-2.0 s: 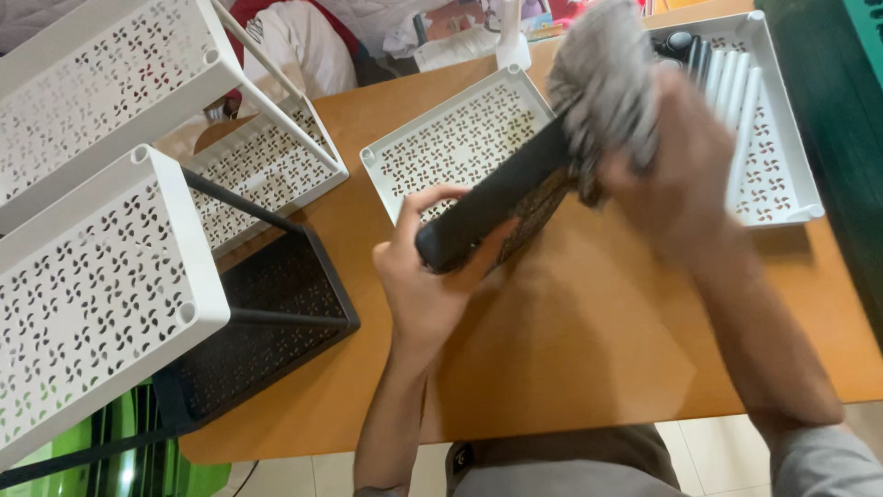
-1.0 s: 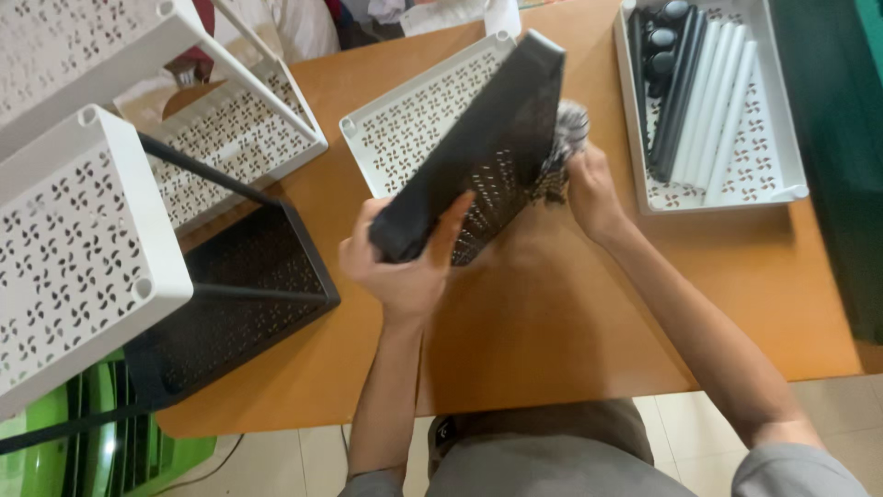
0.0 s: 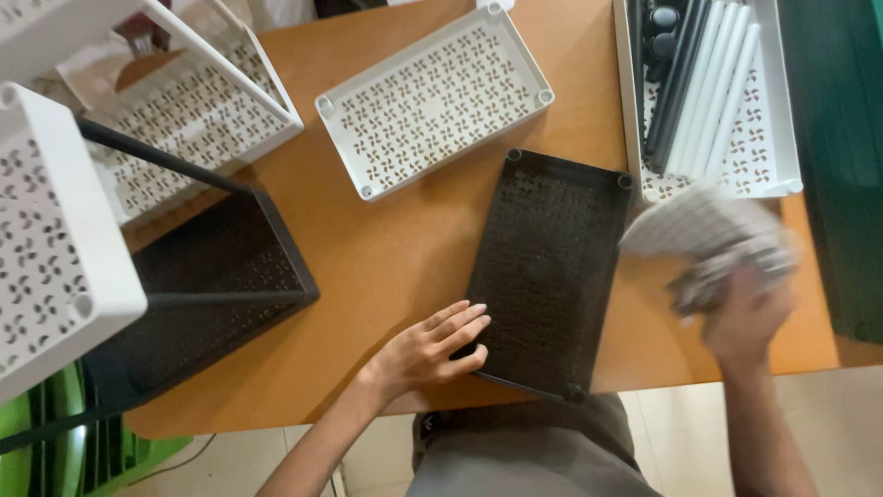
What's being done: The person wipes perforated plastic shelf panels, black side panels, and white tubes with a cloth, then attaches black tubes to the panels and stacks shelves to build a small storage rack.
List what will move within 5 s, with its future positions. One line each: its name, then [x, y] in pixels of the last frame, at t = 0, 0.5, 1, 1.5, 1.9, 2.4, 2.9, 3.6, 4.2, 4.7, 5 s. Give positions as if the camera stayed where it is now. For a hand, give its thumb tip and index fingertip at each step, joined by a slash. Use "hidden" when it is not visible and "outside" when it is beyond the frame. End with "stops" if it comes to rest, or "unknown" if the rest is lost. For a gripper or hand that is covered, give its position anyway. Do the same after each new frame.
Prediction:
black perforated shelf tray: [548, 273] [552, 258] [550, 213] [556, 104] [602, 84] [714, 73] [714, 65] stops
white perforated shelf tray: [433, 104] [433, 104] [445, 93] [442, 265] [481, 269] [470, 227] [524, 173] [473, 154] [487, 141] [476, 146] [482, 138]
white checked cloth: [711, 246] [550, 384] [542, 330] [560, 215] [626, 208] [718, 196] [746, 104] [594, 72] [477, 138] [529, 75] [516, 90]
left hand: [467, 350]/[475, 350] [477, 231]/[473, 203] [418, 163]/[418, 146] [424, 346]/[426, 331] [436, 368]/[445, 357] [441, 305]/[457, 287] [458, 201]/[463, 174] [440, 210]/[419, 195] [444, 201]/[417, 184] [442, 193]/[403, 192] [432, 211]/[398, 205]
right hand: [745, 261]/[733, 240] [559, 407]/[558, 366] [557, 343]/[554, 318] [572, 224]/[564, 201] [648, 190]/[648, 180] [727, 190]/[741, 186] [749, 105]/[769, 105] [572, 96]/[576, 43] [468, 215]/[462, 136] [506, 157]/[500, 80] [506, 163]/[506, 82]

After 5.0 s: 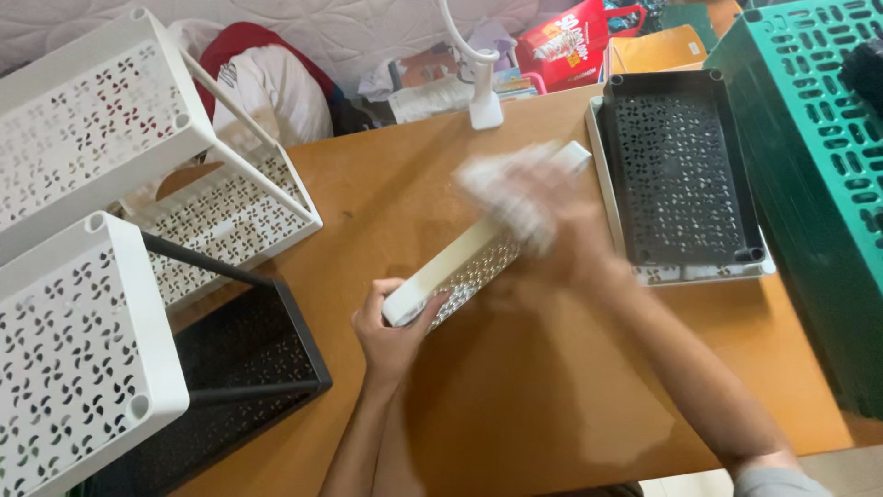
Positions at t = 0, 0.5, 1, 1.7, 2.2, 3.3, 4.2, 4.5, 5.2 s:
white perforated shelf tray: [486, 242] [502, 230] [499, 236] [556, 210] [560, 198] [517, 256] [517, 229] [508, 243] [536, 236]
white checked cloth: [510, 193] [447, 263] [416, 296] [646, 191] [671, 132] [641, 194] [459, 294] [538, 169] [515, 262]
left hand: [440, 297]/[408, 292] [458, 304]/[436, 292] [449, 314]/[422, 288] [549, 254]/[526, 178] [523, 253]/[496, 208] [441, 315]/[422, 291] [466, 312]/[450, 300] [462, 314]/[445, 311] [480, 325]/[463, 256]
right hand: [506, 253]/[501, 188] [464, 313]/[438, 263] [441, 322]/[411, 280] [614, 196]/[607, 174] [665, 160]/[662, 111] [619, 182]/[606, 168] [470, 333]/[437, 313] [507, 217]/[484, 190] [487, 320]/[490, 264]

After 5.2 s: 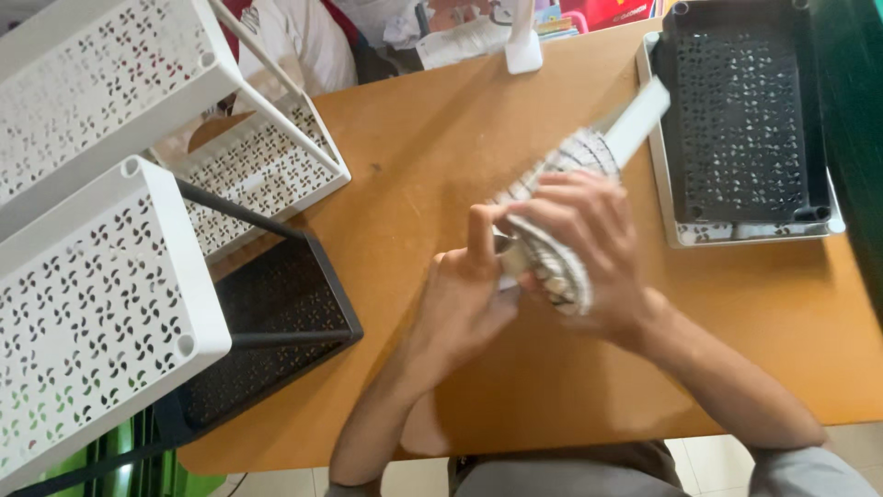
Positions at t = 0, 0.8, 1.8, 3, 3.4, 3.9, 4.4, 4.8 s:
white perforated shelf tray: [579, 186] [582, 152] [468, 161] [513, 290] [516, 295] [534, 268] [530, 259] [528, 261]
white checked cloth: [556, 214] [697, 80] [527, 148] [535, 290] [518, 239] [529, 178] [491, 178] [493, 204]
left hand: [514, 281]/[498, 209] [537, 198]/[504, 173] [364, 188]/[363, 158] [479, 214]/[461, 215] [474, 222]/[455, 208] [520, 332]/[486, 270] [523, 337]/[492, 283] [518, 336]/[490, 283]
right hand: [523, 275]/[528, 216] [614, 135]/[636, 64] [489, 213]/[486, 150] [547, 320]/[498, 302] [537, 277]/[494, 237] [509, 235]/[485, 182] [493, 237]/[461, 186] [507, 237]/[478, 192]

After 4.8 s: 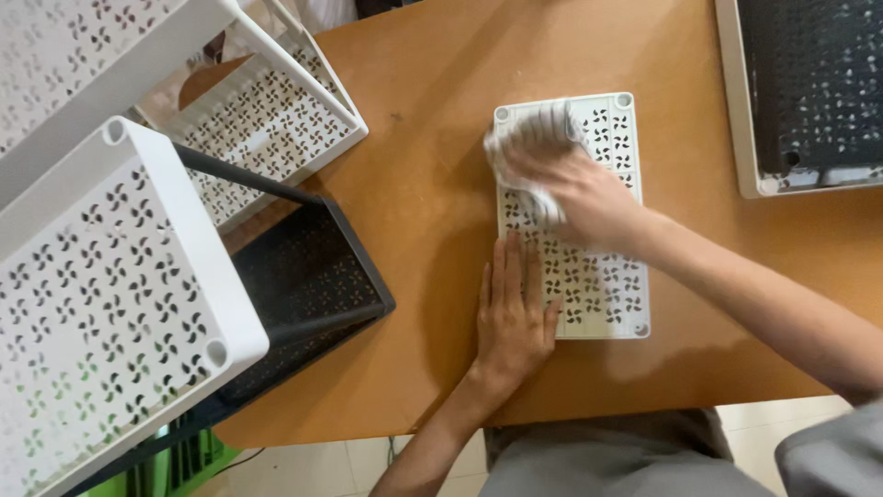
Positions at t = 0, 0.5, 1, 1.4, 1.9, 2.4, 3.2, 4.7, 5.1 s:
white perforated shelf tray: [571, 218] [571, 215] [580, 211] [580, 212] [578, 211] [577, 202] [574, 202] [562, 216] [520, 212]
white checked cloth: [533, 155] [609, 132] [538, 181] [540, 221] [546, 200] [638, 191] [585, 252] [761, 206] [738, 174]
left hand: [560, 300]/[529, 245] [558, 296]/[529, 242] [571, 337]/[536, 240] [569, 332]/[507, 241] [508, 152]/[525, 115] [572, 111]/[593, 79] [575, 114]/[582, 76] [586, 225]/[623, 157] [561, 223]/[590, 165]
right hand: [547, 192]/[516, 142] [601, 187]/[576, 155] [561, 225]/[530, 178] [576, 249]/[529, 213] [576, 258]/[526, 218] [638, 239]/[614, 219] [635, 261]/[565, 247] [761, 244]/[768, 156] [762, 204]/[738, 138]

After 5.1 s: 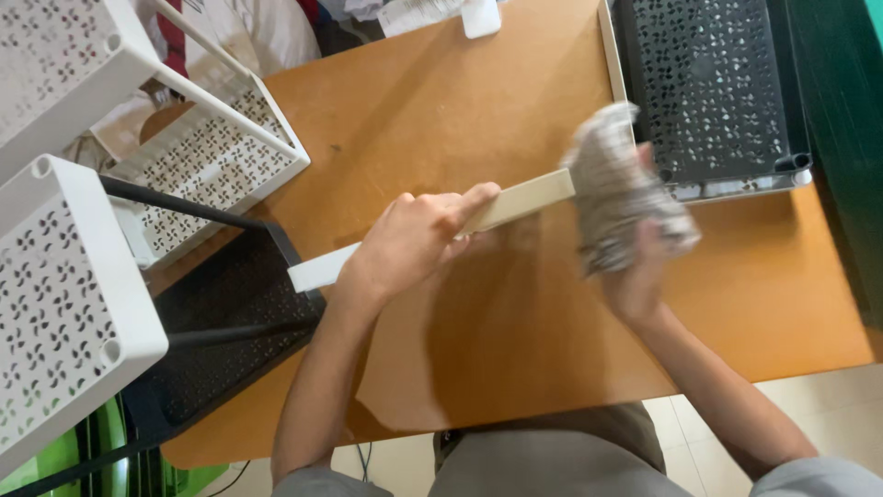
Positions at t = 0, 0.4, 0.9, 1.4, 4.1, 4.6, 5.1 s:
white perforated shelf tray: [435, 229] [439, 222] [457, 215] [471, 207] [511, 187] stops
white checked cloth: [621, 191] [592, 189] [587, 142] [581, 127] [629, 130] stops
left hand: [473, 238]/[491, 186] [476, 224]/[488, 170] [502, 204]/[509, 160] [417, 262]/[392, 236] unknown
right hand: [637, 216]/[622, 159] [602, 192]/[569, 180] [543, 193]/[554, 140] [534, 198]/[543, 135] [585, 93]/[600, 98] [590, 99]/[601, 99] [589, 100]/[600, 99]

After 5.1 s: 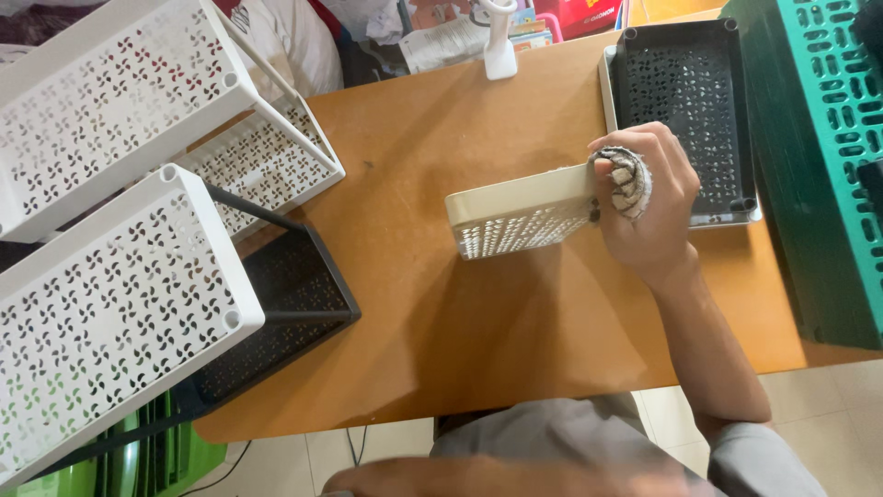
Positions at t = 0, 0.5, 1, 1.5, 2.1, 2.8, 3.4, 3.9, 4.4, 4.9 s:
white perforated shelf tray: [530, 211] [600, 165] [560, 205] [522, 235] [513, 227] [527, 200] [498, 211] [513, 218] [519, 234] [526, 239]
white checked cloth: [624, 181] [527, 152] [607, 175] [602, 181] [560, 159] [531, 162] [464, 245] [620, 165] [503, 225] [505, 180]
right hand: [595, 152]/[603, 151] [484, 212]/[465, 175] [596, 173]/[588, 147] [613, 155]/[588, 153] [540, 195]/[529, 171] [529, 207]/[511, 179] [480, 262]/[471, 230] [640, 151]/[609, 137] [516, 267]/[495, 222] [488, 234]/[482, 177]

